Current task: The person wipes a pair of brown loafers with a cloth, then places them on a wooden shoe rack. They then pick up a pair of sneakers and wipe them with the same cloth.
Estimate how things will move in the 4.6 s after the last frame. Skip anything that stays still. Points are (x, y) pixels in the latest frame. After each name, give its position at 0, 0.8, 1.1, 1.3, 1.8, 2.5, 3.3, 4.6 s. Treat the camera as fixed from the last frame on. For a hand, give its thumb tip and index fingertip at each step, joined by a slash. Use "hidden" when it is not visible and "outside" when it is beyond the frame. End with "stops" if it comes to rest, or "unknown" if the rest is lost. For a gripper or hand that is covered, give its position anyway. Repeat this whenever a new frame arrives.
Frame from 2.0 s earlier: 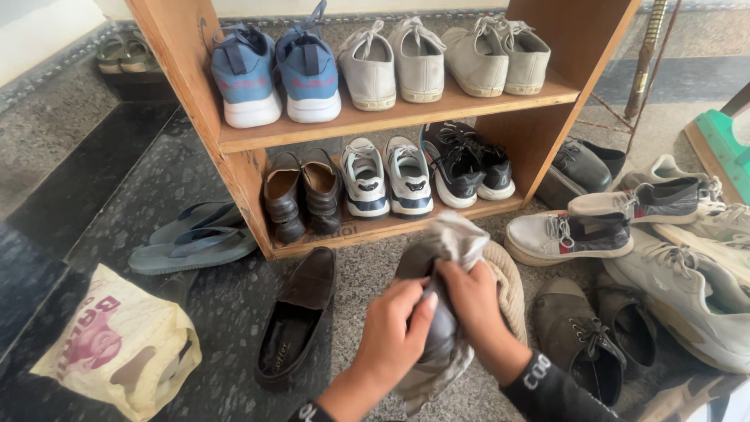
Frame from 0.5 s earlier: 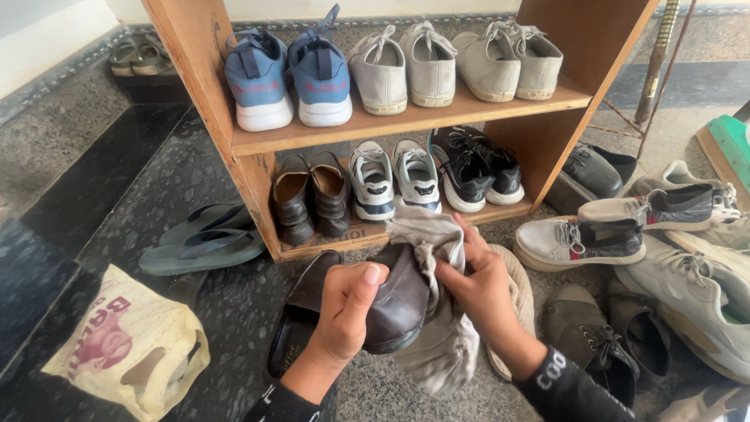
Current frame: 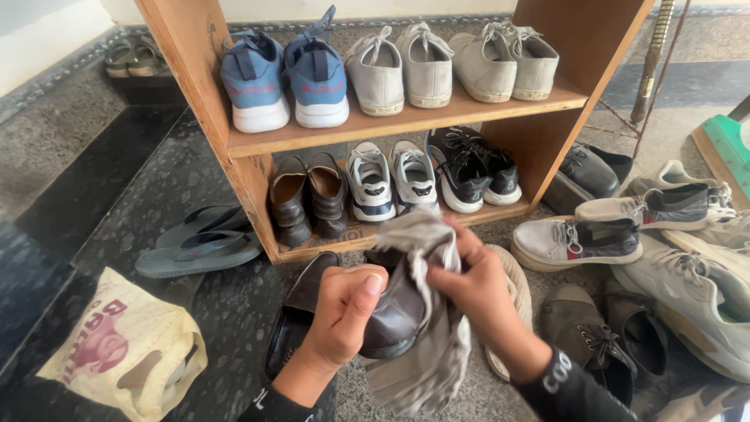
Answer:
off-white cleaning cloth: (431, 314) (458, 260) (436, 250) (423, 280) (445, 252) (443, 317) (449, 355) (448, 342)
dark brown loafer: (395, 307) (417, 291) (410, 312) (397, 348) (417, 308) (419, 305) (403, 349) (402, 299)
left hand: (381, 279)/(369, 305) (387, 284)/(362, 310) (395, 283)/(385, 312) (399, 279)/(383, 310) (406, 278)/(387, 316) (410, 245)/(400, 284) (397, 288)/(412, 305) (377, 276)/(396, 280)
right hand: (425, 267)/(423, 245) (450, 223)/(447, 212) (432, 280)/(424, 263) (428, 319)/(419, 302) (446, 257)/(432, 254) (436, 261)/(420, 265) (410, 281)/(419, 283) (420, 378)/(412, 350)

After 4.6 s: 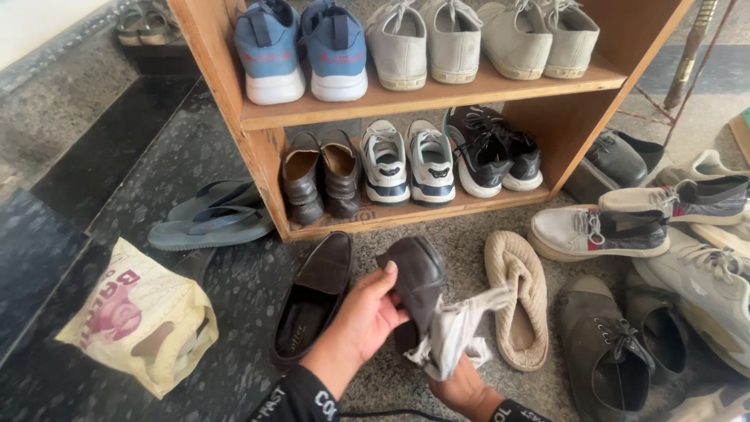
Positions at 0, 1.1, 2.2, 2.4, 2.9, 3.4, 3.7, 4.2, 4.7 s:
off-white cleaning cloth: (457, 331) (434, 280) (426, 303) (417, 338) (401, 254) (406, 327) (420, 355) (497, 266) (501, 277)
dark brown loafer: (414, 287) (392, 274) (388, 281) (390, 288) hidden hidden hidden (382, 318) (381, 297)
left hand: (389, 262)/(408, 267) (376, 272)/(396, 273) (364, 274)/(386, 273) (362, 272)/(386, 273) (364, 272)/(385, 263) (363, 257)/(399, 266) (387, 270)/(411, 293) (370, 241)/(391, 264) (395, 358)/(395, 343)
right hand: (427, 365)/(420, 337) (423, 287)/(412, 283) (417, 316)/(411, 297) (425, 330)/(418, 319) (395, 303)/(388, 262) (409, 294)/(413, 284) (415, 312)/(406, 311) (573, 191)/(548, 195) (540, 215)/(529, 218)

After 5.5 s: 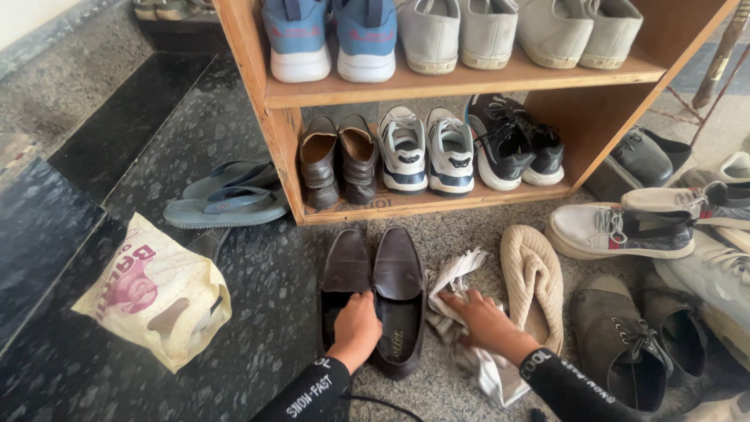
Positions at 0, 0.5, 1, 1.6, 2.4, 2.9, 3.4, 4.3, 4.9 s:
off-white cleaning cloth: (469, 322) (464, 245) (401, 284) (395, 279) (357, 240) (358, 239) (354, 241) (345, 255) (350, 248)
dark brown loafer: (398, 299) (406, 310) (403, 336) (397, 338) (402, 315) stops
dark brown loafer: (345, 291) (336, 288) (322, 280) (309, 288) (300, 290) (295, 285) (298, 288) stops
right hand: (463, 348)/(440, 293) (469, 238)/(428, 226) (415, 327)/(390, 314) (421, 303)/(398, 301) (372, 261)/(348, 256) (370, 262)/(352, 259) (364, 272)/(350, 262) (366, 270)/(353, 271) (363, 279)/(355, 276)

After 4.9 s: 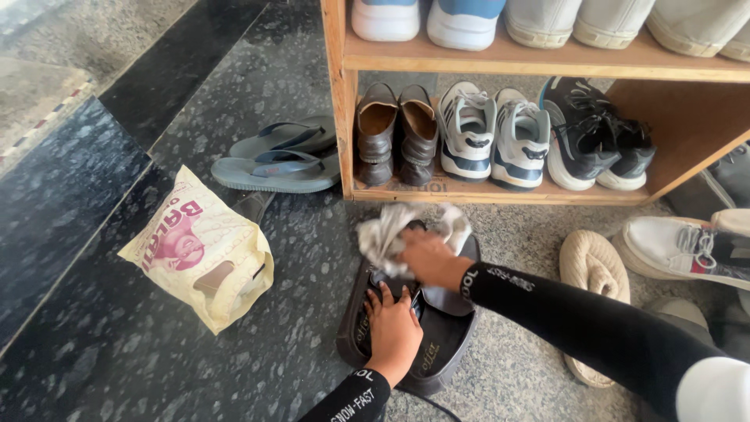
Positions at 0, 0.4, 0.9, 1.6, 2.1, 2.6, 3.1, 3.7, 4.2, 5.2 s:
off-white cleaning cloth: (401, 234) (401, 234) (399, 234) (324, 319) (359, 262) (390, 248) (398, 240) (399, 237) (400, 238) (410, 289)
dark brown loafer: (446, 314) (443, 318) (447, 325) (449, 310) (450, 309) (447, 320) (448, 321) (449, 322) (451, 320) (448, 337)
dark brown loafer: (375, 291) (373, 292) (377, 300) (388, 282) (380, 298) (381, 301) (383, 299) (384, 300) (384, 297) (386, 292)
left hand: (411, 309)/(404, 288) (407, 304)/(401, 281) (414, 321)/(406, 296) (416, 321)/(412, 310) (413, 320)/(403, 302) (410, 317)/(403, 295) (411, 315)/(402, 294) (411, 319)/(402, 297) (411, 318)/(402, 296) (413, 323)/(409, 314)
right hand: (412, 269)/(402, 264) (408, 268)/(405, 261) (416, 272)/(405, 265) (345, 326)/(340, 322) (374, 287)/(364, 279) (430, 264)/(411, 261) (431, 270)/(405, 255) (438, 258)/(410, 258) (436, 250)/(414, 251) (460, 329)/(434, 320)

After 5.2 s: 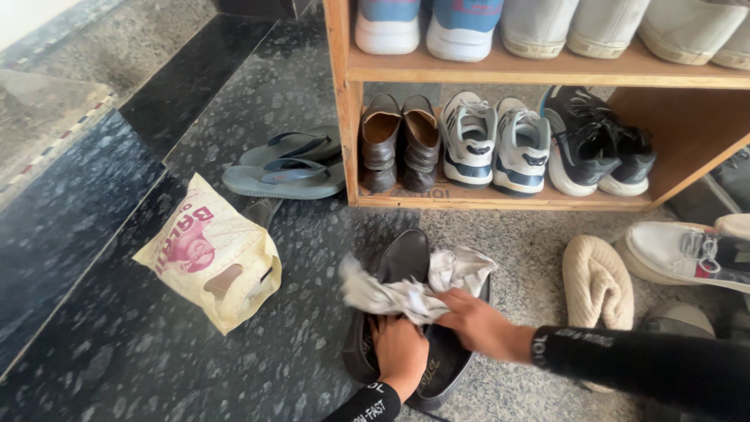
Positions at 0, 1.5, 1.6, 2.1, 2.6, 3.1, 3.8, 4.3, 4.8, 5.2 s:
off-white cleaning cloth: (412, 291) (446, 266) (448, 265) (451, 250) (448, 260) (449, 273) (447, 266) (451, 270) (451, 249) (444, 252)
dark brown loafer: (450, 338) (447, 326) (447, 325) (445, 321) (446, 328) (445, 333) (445, 330) (447, 328) stops
left hand: (415, 324)/(411, 316) (411, 318)/(404, 299) stops
right hand: (462, 330)/(436, 321) (480, 271)/(463, 268) (473, 284)/(455, 275) (477, 274)/(466, 264) (479, 273)/(467, 267) (473, 277)/(464, 277) (472, 293)/(452, 277) (471, 288)/(458, 282) (466, 276)/(457, 257) (465, 274)/(463, 252)

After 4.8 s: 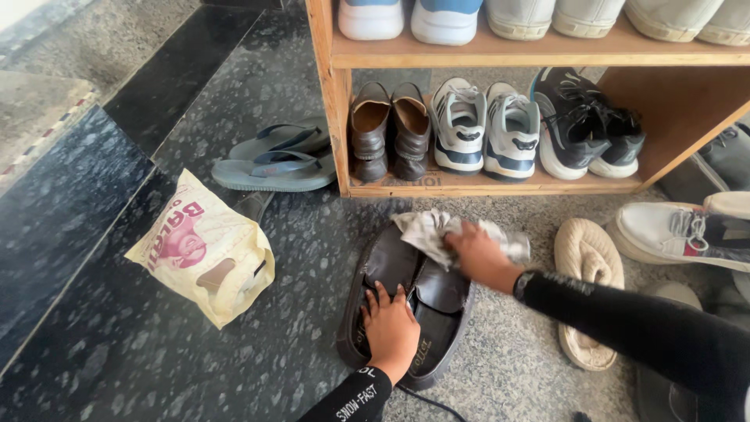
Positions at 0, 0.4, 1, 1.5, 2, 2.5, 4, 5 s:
off-white cleaning cloth: (443, 237) (436, 240) (397, 238) (368, 250) (381, 253) (422, 275) (444, 243) (425, 241)
left hand: (405, 304)/(397, 285) (404, 305)/(397, 286) (406, 306)/(398, 288) (404, 305)/(396, 290) (404, 305)/(395, 288) (404, 307)/(396, 292) (403, 305)/(394, 285) (409, 317)/(418, 282)
right hand: (459, 263)/(449, 245) (458, 261)/(455, 240) (404, 254)/(395, 246) (392, 262)/(359, 262) (410, 275)/(382, 269) (450, 296)/(430, 289) (468, 267)/(442, 256) (467, 260)/(442, 253)

